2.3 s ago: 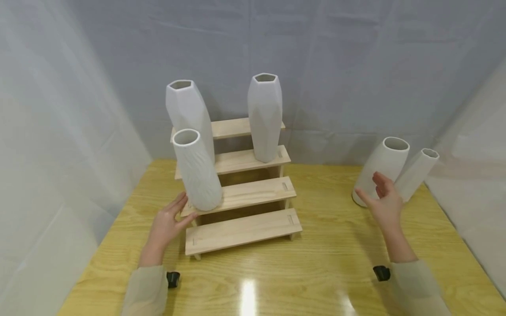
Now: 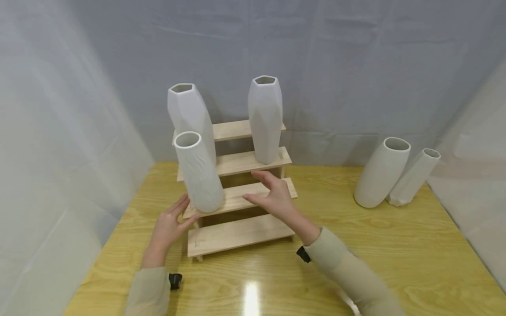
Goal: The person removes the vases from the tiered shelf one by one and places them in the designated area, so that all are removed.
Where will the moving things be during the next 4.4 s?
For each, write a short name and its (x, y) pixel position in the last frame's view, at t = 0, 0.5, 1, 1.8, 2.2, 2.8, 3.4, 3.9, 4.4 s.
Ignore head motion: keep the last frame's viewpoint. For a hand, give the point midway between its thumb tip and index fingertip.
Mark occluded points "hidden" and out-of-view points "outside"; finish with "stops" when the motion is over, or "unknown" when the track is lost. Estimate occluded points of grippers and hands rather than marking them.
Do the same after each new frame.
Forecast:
white textured vase with round mouth: (199, 174) (199, 174) (199, 174) (198, 173) (197, 173) (198, 173) (200, 174) (209, 174) (227, 172)
right hand: (242, 183) (222, 182) (211, 180) (201, 177) (199, 176) (198, 177) (200, 177) (209, 178) (225, 177)

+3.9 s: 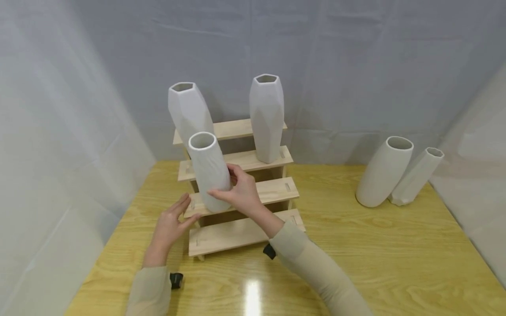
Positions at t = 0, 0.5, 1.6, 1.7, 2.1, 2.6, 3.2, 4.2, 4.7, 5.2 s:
white textured vase with round mouth: (210, 173) (228, 171) (271, 167) (274, 166) (287, 163) (303, 159) (318, 157) (328, 167) (333, 171) (336, 175)
right hand: (211, 178) (226, 176) (266, 172) (270, 171) (282, 168) (297, 165) (311, 163) (319, 170) (324, 173) (328, 177)

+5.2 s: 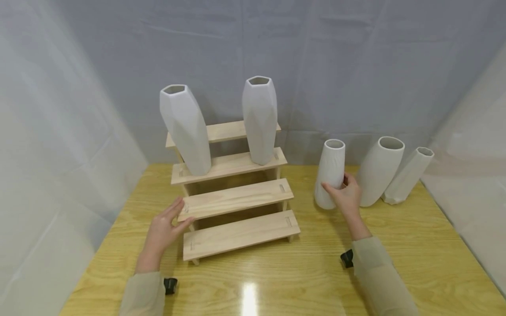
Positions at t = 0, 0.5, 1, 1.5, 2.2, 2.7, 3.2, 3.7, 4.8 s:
white textured vase with round mouth: (330, 176) (330, 177) (330, 179) (332, 181) (336, 184) (334, 181) (332, 176) (331, 172) (331, 172)

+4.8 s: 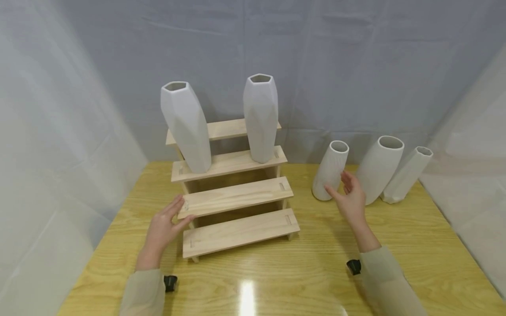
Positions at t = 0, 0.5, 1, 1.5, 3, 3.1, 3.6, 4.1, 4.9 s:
white faceted vase with pentagonal mouth: (261, 118) (261, 118) (261, 118) (261, 118) (262, 120) (262, 120) (262, 120) (270, 119) (292, 136)
right hand: (325, 177) (313, 169) (301, 150) (282, 137) (254, 127) (255, 127) (255, 127) (263, 128) (282, 144)

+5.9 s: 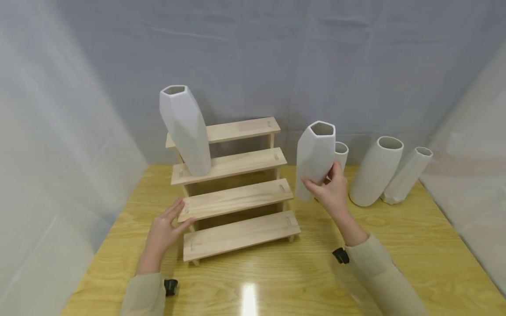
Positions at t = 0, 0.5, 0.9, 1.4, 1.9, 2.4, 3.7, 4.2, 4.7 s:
white faceted vase with pentagonal mouth: (314, 162) (326, 171) (337, 178) (353, 182) (371, 187) (389, 191) (404, 196) stops
right hand: (304, 169) (316, 177) (326, 184) (340, 189) (358, 192) (373, 196) (392, 199) stops

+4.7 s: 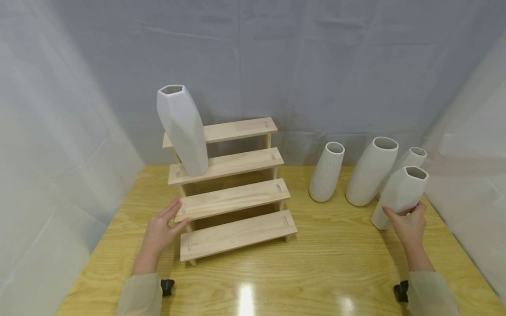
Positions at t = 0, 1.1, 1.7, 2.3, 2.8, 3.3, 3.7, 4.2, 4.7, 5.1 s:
right hand: (386, 202) (387, 202) (387, 202) (392, 202) (402, 207) (392, 208) (363, 201) (322, 188) (292, 180) (271, 170)

